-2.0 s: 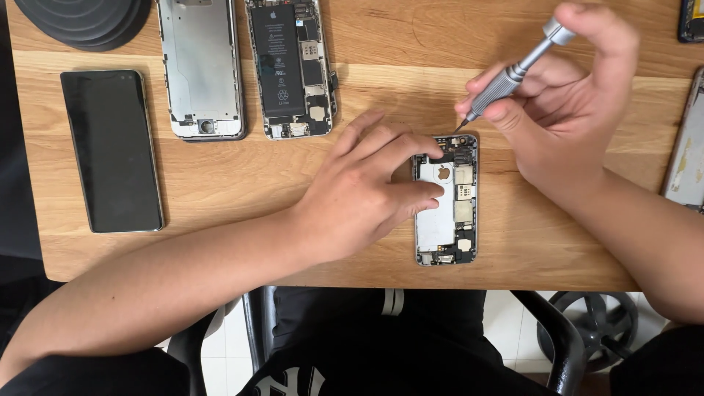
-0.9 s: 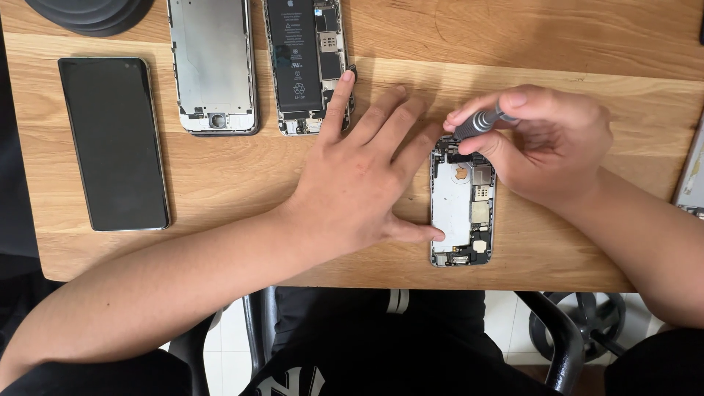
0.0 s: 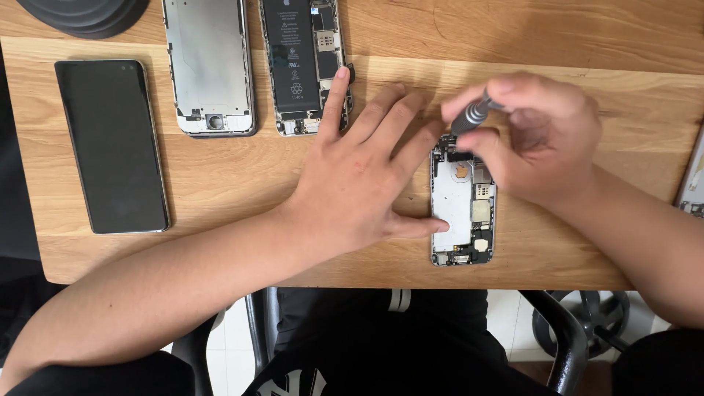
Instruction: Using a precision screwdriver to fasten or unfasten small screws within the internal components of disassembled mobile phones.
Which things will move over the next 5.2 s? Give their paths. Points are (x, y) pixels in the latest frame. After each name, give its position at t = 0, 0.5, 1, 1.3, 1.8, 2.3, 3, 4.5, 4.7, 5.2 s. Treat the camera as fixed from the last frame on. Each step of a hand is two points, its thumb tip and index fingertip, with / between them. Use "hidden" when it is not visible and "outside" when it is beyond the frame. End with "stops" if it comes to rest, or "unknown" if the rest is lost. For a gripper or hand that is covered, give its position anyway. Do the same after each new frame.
gray precision screwdriver: (475, 113) (476, 117) (476, 133) (483, 130) (473, 126) (486, 116) (501, 114) (471, 125) (468, 125) (480, 131)
left hand: (450, 232)/(436, 119) (443, 231)/(436, 119) (441, 233)/(434, 121) (439, 234)/(432, 123) (442, 236)/(440, 115) (442, 236)/(437, 125) (449, 222)/(435, 129) (441, 219)/(424, 124) stops
right hand: (457, 143)/(496, 91) (457, 130)/(498, 96) (473, 133)/(483, 134) (470, 134)/(505, 122) (471, 169)/(500, 113) (508, 94)/(526, 94) (518, 130)/(539, 82) (463, 136)/(491, 107) (450, 145)/(486, 106) (456, 146)/(503, 112)

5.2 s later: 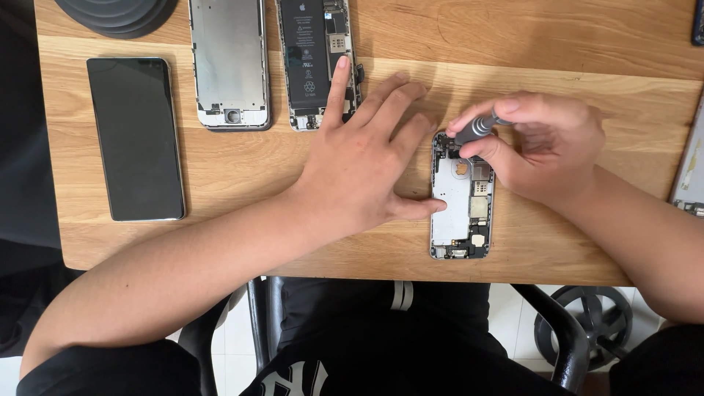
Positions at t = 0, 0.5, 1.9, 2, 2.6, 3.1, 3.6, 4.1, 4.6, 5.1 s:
gray precision screwdriver: (481, 126) (484, 138) (476, 117) (477, 117) (509, 119) (490, 127) (483, 133) (486, 136) (486, 129) (487, 122)
left hand: (441, 210)/(424, 120) (439, 212)/(426, 118) (455, 169)/(449, 148) (414, 260)/(476, 294) (404, 322)/(507, 379) (437, 250)/(425, 263) (441, 248)/(424, 261) (426, 255)/(422, 263) (440, 250)/(433, 262) (438, 251)/(431, 262)
right hand: (458, 142)/(501, 107) (456, 163)/(505, 130) (469, 145)/(501, 94) (472, 133)/(500, 97) (486, 141)/(550, 93) (471, 156)/(509, 110) (480, 139)/(501, 119) (468, 174)/(517, 124) (508, 119)/(512, 119) (491, 137)/(520, 105)

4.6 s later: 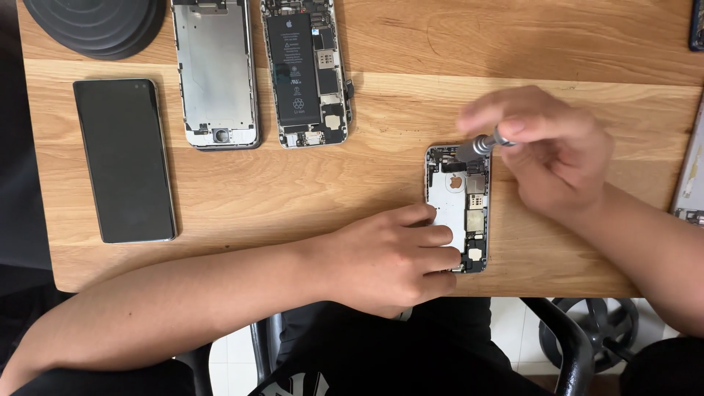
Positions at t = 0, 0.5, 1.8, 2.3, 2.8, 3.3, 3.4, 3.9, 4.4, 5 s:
gray precision screwdriver: (482, 144) (483, 137) (526, 96) (478, 123) (478, 127) (474, 129) (478, 129) (517, 128) (525, 120) (526, 135)
left hand: (439, 267)/(432, 279) (436, 268)/(430, 278) (455, 205)/(438, 184) (434, 214)/(415, 126) (435, 214)/(414, 128) (436, 219)/(420, 123) (435, 218)/(416, 126) (436, 218)/(448, 141) (431, 216)/(440, 151) (432, 215)/(440, 148)
right hand: (505, 133)/(508, 135) (487, 152)/(516, 121) (498, 125)/(577, 53) (459, 140)/(505, 102) (459, 145)/(502, 107) (465, 157)/(502, 111) (459, 146)/(500, 106) (500, 148)/(551, 110) (507, 140)/(560, 98) (507, 150)/(556, 122)

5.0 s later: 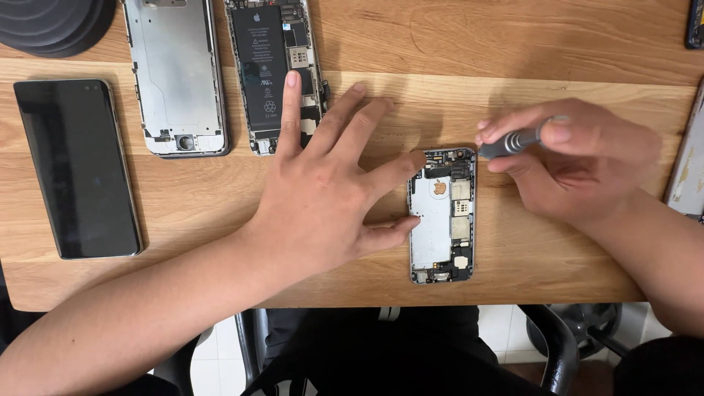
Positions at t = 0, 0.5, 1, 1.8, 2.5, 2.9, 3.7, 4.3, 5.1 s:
gray precision screwdriver: (514, 142) (521, 150) (507, 131) (513, 125) (521, 141) (511, 142) (512, 146) (511, 129) (509, 135)
right hand: (494, 156)/(546, 130) (511, 146)/(539, 144) (486, 159)/(537, 108) (486, 146)/(554, 100) (509, 141)/(557, 121) (525, 144)/(535, 131) (496, 171)/(542, 142) (493, 144)/(547, 105) (489, 155)/(537, 108)

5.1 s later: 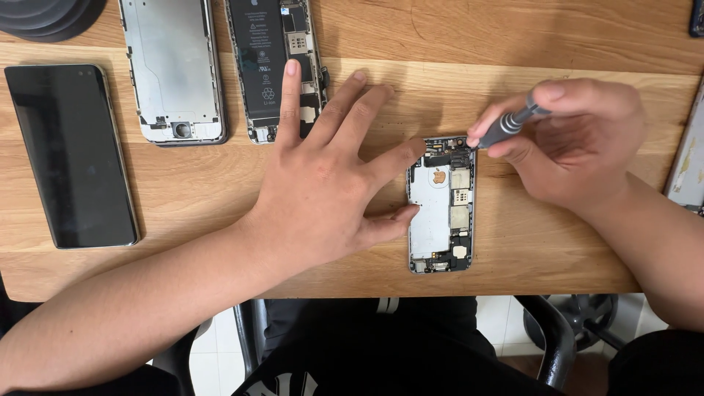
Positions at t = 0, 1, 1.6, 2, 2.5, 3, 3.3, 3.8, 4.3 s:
gray precision screwdriver: (509, 123) (516, 144) (514, 137) (510, 136) (522, 115) (502, 119) (508, 118) (504, 122) (505, 134)
left hand: (414, 209)/(420, 141) (414, 212)/(419, 144) (413, 211)/(421, 141) (412, 212)/(420, 144) (414, 212)/(420, 141) (433, 242)/(437, 140) (425, 248)/(434, 142) stops
right hand: (489, 144)/(538, 95) (516, 149)/(551, 133) (516, 141)/(540, 123) (505, 170)/(545, 118) (494, 139)/(570, 83) (479, 147)/(536, 95) (482, 145)/(552, 92) (481, 147)/(537, 98) (528, 143)/(530, 119)

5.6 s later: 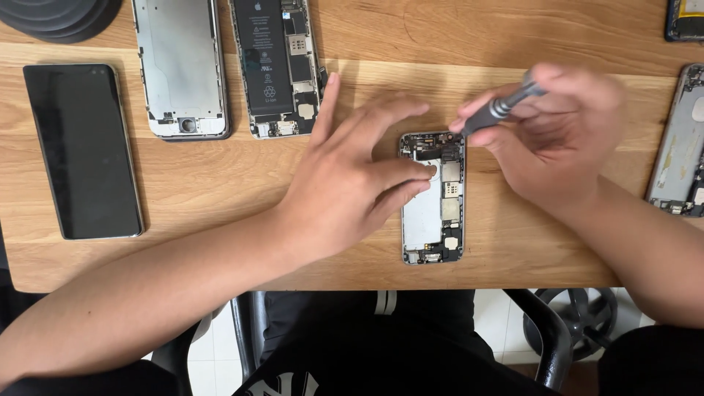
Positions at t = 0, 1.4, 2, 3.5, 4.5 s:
gray precision screwdriver: (498, 108) (516, 125) (502, 122) (501, 135) (500, 125)
left hand: (435, 187)/(428, 182) (429, 313)/(432, 300) (417, 275)/(420, 264) (411, 267)/(419, 257) (411, 268)/(416, 259)
right hand: (471, 126)/(541, 79) (483, 146)/(574, 97) (478, 144)/(531, 100) (468, 154)/(533, 128) (493, 133)/(528, 112)

